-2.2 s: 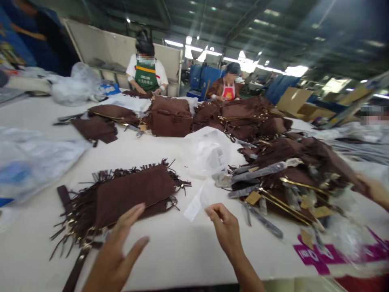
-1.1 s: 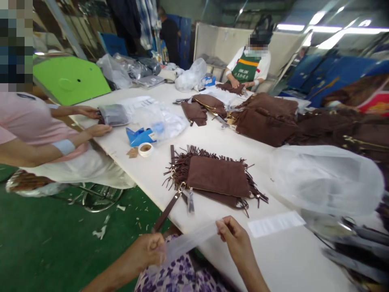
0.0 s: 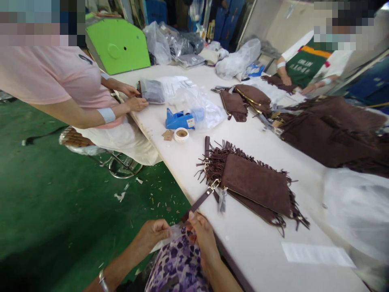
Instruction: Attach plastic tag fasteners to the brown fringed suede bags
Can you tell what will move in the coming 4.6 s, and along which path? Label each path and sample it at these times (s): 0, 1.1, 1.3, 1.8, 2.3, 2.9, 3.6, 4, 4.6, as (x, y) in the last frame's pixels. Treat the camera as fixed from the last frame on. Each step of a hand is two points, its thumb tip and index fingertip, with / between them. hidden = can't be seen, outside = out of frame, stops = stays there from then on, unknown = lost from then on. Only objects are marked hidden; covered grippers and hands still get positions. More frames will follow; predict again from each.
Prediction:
brown fringed suede bag: (255, 183) (256, 183) (255, 182) (256, 183) (250, 186) stops
long clear plastic sleeve: (172, 235) (179, 230) (181, 227) (185, 229) (172, 236) (199, 226) (203, 217) (204, 214) (205, 214)
left hand: (174, 231)/(168, 237) (179, 223)/(178, 232) (180, 220)/(182, 227) (190, 219)/(193, 215) (175, 232)/(174, 236) (207, 213)/(208, 215) (209, 208)/(208, 210) (210, 207)/(209, 207) (209, 206)/(208, 205)
right hand: (192, 214)/(190, 218) (192, 210)/(195, 221) (195, 208)/(195, 221) (195, 209)/(195, 221) (211, 202)/(206, 208) (215, 206)/(210, 214) (231, 212)/(229, 197) (226, 210)/(221, 199) (222, 207)/(217, 198)

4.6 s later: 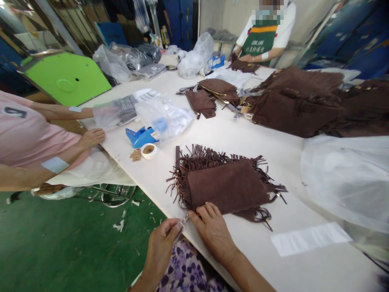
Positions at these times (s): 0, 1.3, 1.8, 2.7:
long clear plastic sleeve: (178, 234) (185, 234) (186, 231) (192, 234)
left hand: (181, 224)/(183, 222) (185, 225)/(187, 229) (183, 223)/(188, 222) (190, 217)/(192, 224)
right hand: (196, 220)/(190, 211) (197, 247)/(191, 232) (194, 240)/(190, 221) (200, 239)/(195, 228)

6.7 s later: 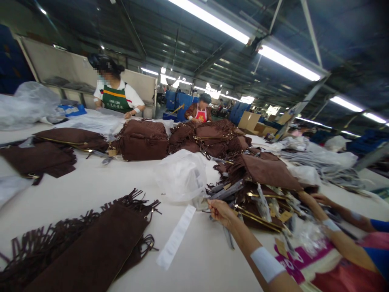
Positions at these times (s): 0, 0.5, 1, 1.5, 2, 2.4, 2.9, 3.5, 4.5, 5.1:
brown fringed suede bag: hidden hidden (69, 283) (60, 288) (58, 289) (67, 282) (66, 280) (60, 286) (80, 272) (75, 277)
right hand: (208, 201)/(210, 205) (207, 197)/(209, 203) outside outside outside outside outside outside outside outside

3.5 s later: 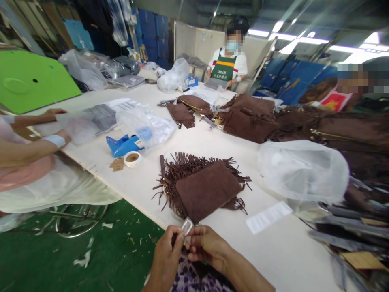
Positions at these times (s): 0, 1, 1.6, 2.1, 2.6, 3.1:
long clear plastic sleeve: (183, 240) (175, 262) (174, 263) (178, 266) (175, 269) (175, 265)
left hand: (184, 234)/(185, 237) (185, 238)/(181, 232) (189, 239)/(187, 233) (189, 236)/(189, 246) (189, 238)/(187, 249) (189, 238)/(189, 244)
right hand: (187, 242)/(185, 239) (192, 241)/(186, 244) (191, 244)/(188, 241) (192, 242)/(191, 240) (198, 245)/(192, 245) (193, 243)/(190, 245)

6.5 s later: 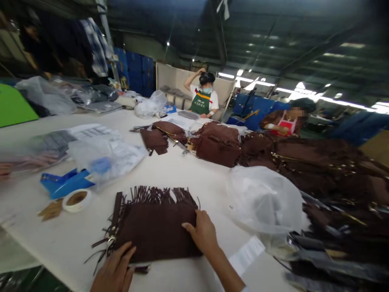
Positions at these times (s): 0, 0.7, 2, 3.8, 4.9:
brown fringed suede bag: (158, 230) (146, 252) (154, 239) hidden hidden
left hand: (135, 267)/(138, 248) (91, 266)/(96, 245) (117, 283)/(127, 266) unknown
right hand: (188, 221)/(194, 211) (156, 237)/(164, 210) (170, 260)/(169, 244) (188, 253)/(190, 241) (250, 188)/(253, 191)

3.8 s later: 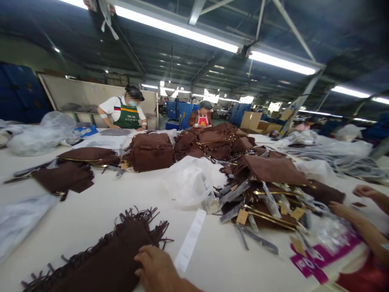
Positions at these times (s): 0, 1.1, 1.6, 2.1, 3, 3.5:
brown fringed suede bag: (106, 261) (112, 255) (112, 255) (103, 276) (96, 283) (96, 283)
small clear plastic sleeve: hidden hidden (190, 180) (172, 200) outside outside
right hand: (138, 271)/(138, 258) (186, 177)/(189, 177) (188, 176)/(190, 179) (176, 193)/(179, 198) outside outside

